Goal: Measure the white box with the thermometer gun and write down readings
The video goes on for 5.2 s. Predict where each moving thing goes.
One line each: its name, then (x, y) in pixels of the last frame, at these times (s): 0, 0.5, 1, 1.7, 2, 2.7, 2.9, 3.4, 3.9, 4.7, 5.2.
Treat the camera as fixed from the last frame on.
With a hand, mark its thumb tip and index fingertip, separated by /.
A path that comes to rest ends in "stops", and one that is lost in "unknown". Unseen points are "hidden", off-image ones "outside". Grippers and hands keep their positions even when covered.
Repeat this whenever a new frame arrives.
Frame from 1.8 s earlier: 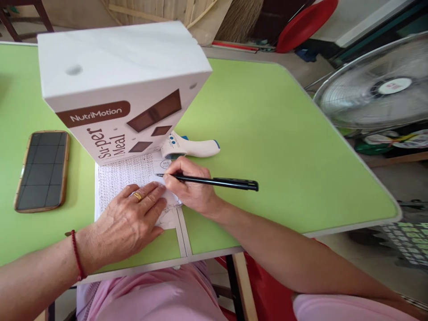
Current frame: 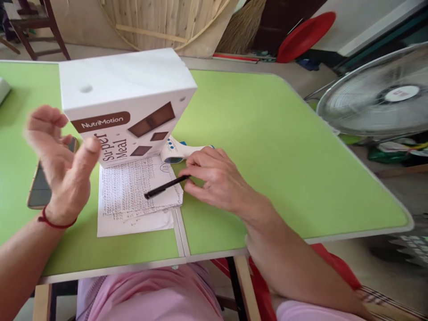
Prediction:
white NutriMotion box: (126, 107) (137, 129) (146, 144) (144, 142) (146, 142) (150, 142) (149, 142) (150, 140) (128, 107) (117, 101) (117, 101)
white and blue thermometer gun: (182, 151) (180, 153) (189, 205) (173, 204) (172, 205) (171, 206) (171, 206) (172, 205) (191, 176) (177, 149) (182, 150)
black pen: (170, 185) (191, 172) (191, 172) (191, 172) (191, 172) (191, 172) (191, 172) (191, 172) (191, 172) (191, 172) (173, 166)
right hand: (185, 176)/(178, 180) (180, 162)/(176, 144) (170, 226)/(172, 211) (162, 229)/(172, 219) (160, 232)/(168, 222) (159, 236)/(165, 222) (159, 235)/(165, 221) (159, 237)/(166, 219) (183, 203)/(182, 191) (190, 158)/(177, 148) (189, 169)/(186, 174)

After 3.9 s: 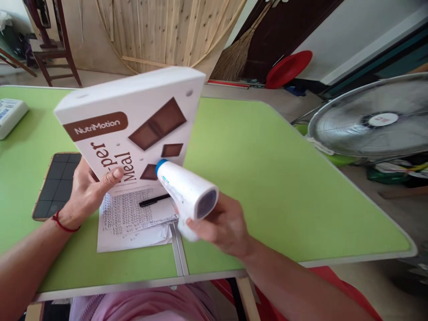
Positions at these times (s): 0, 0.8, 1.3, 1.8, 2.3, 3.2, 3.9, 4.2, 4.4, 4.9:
white NutriMotion box: (134, 129) (124, 124) stops
white and blue thermometer gun: (187, 193) (177, 167) (181, 168) stops
black pen: (159, 199) (159, 199) (173, 183) (195, 199) (191, 200) (190, 200) (193, 200) stops
left hand: (125, 167)/(118, 151) (102, 173)/(67, 138) (154, 228)/(147, 216) (154, 218)/(149, 205) (151, 218)/(147, 206) stops
right hand: (181, 218)/(181, 207) (189, 175)/(177, 165) (188, 186)/(185, 190) (161, 197)/(164, 201) (159, 196)/(163, 203) (160, 195)/(165, 202) (161, 195)/(166, 202) stops

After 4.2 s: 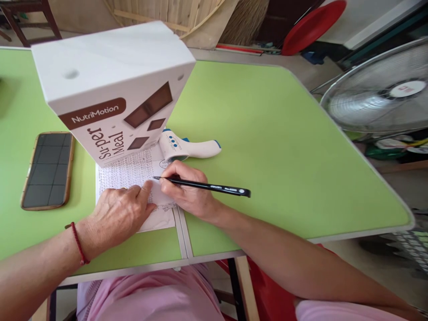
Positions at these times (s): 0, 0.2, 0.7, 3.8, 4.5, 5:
white NutriMotion box: (116, 93) (116, 93) (116, 93) (148, 140) (158, 141) (157, 140)
white and blue thermometer gun: (186, 147) (186, 147) (186, 147) (189, 202) (221, 201) (201, 186)
left hand: (152, 201)/(146, 192) (151, 202)/(146, 190) (151, 203)/(146, 191) (127, 162)/(114, 141) (140, 183)/(119, 143) (139, 176)/(122, 142)
right hand: (163, 179)/(168, 186) (164, 179)/(169, 186) (166, 177)/(171, 185) (172, 228)/(179, 219) (195, 254)/(173, 200) (182, 223)/(175, 202)

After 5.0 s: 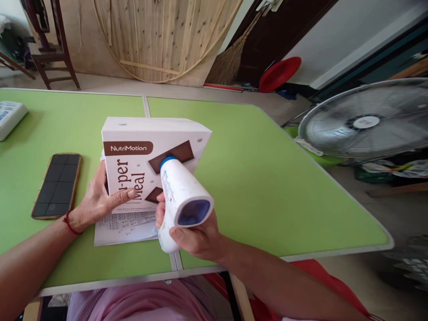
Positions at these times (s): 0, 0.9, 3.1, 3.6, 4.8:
white NutriMotion box: (152, 161) (151, 161) (131, 129) stops
white and blue thermometer gun: (181, 197) (182, 195) (176, 168) (180, 170) (180, 170)
black pen: hidden hidden (161, 194) (166, 189) (187, 194)
left hand: (136, 190)/(123, 162) (137, 191)/(125, 160) (132, 198)/(136, 179) (142, 219)/(143, 202) (143, 215)/(142, 201)
right hand: (168, 229)/(165, 212) (166, 227)/(163, 208) (181, 174)/(173, 165) (181, 184)/(176, 189) (157, 193)/(161, 197)

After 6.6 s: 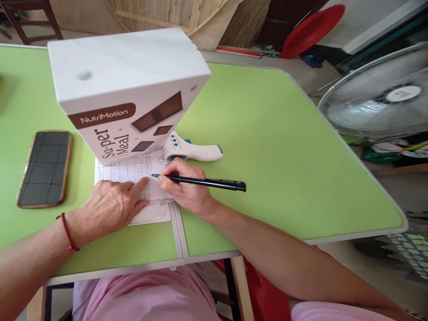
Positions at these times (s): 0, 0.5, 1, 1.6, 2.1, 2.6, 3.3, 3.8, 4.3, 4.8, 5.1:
white NutriMotion box: (128, 95) (128, 95) (128, 95) (128, 95) (128, 95) (128, 95) (128, 95) (128, 95) (124, 98) (121, 100) (134, 105)
white and blue thermometer gun: (189, 150) (189, 150) (189, 150) (189, 150) (189, 150) (189, 150) (189, 150) (189, 150) (189, 150) (188, 138) (218, 180)
black pen: (199, 181) (200, 181) (202, 180) (203, 179) (201, 180) (201, 180) (201, 179) (188, 214) (159, 192) (144, 199) (144, 199)
left hand: (143, 200)/(141, 186) (144, 199)/(142, 185) (145, 199)/(142, 187) (145, 199)/(143, 184) (145, 200)/(142, 187) (144, 200)/(142, 186) (143, 200)/(141, 186) (129, 176)/(121, 178) unknown
right hand: (161, 178)/(167, 183) (162, 178)/(168, 183) (164, 176)/(170, 181) (164, 175)/(170, 181) (163, 177)/(168, 181) (163, 176)/(168, 182) (164, 176)/(169, 182) (176, 174)/(171, 176) (175, 177)/(164, 174) (186, 155)/(193, 132) (190, 211)/(194, 194)

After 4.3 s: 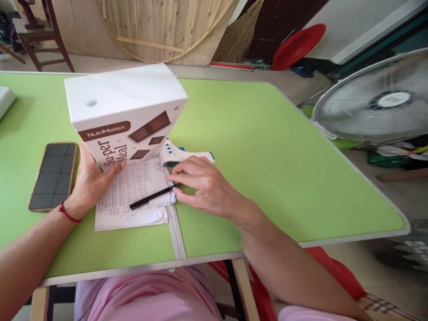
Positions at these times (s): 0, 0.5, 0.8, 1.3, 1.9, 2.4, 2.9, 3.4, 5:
white NutriMotion box: (125, 115) (123, 116) (134, 120) (146, 140) (147, 140) (147, 140) (149, 141) (147, 140) hidden
white and blue thermometer gun: (183, 155) (182, 147) (200, 180) (168, 196) (164, 202) (165, 202) (165, 202) (166, 202) (182, 151)
black pen: (156, 194) (143, 201) stops
right hand: (173, 182)/(163, 180) (183, 162)/(188, 141) (185, 212)/(187, 196) (169, 224)/(172, 218) (162, 227)/(163, 220) (161, 227)/(154, 215) (161, 228)/(154, 214) (161, 227)/(154, 214) (185, 164)/(182, 141)

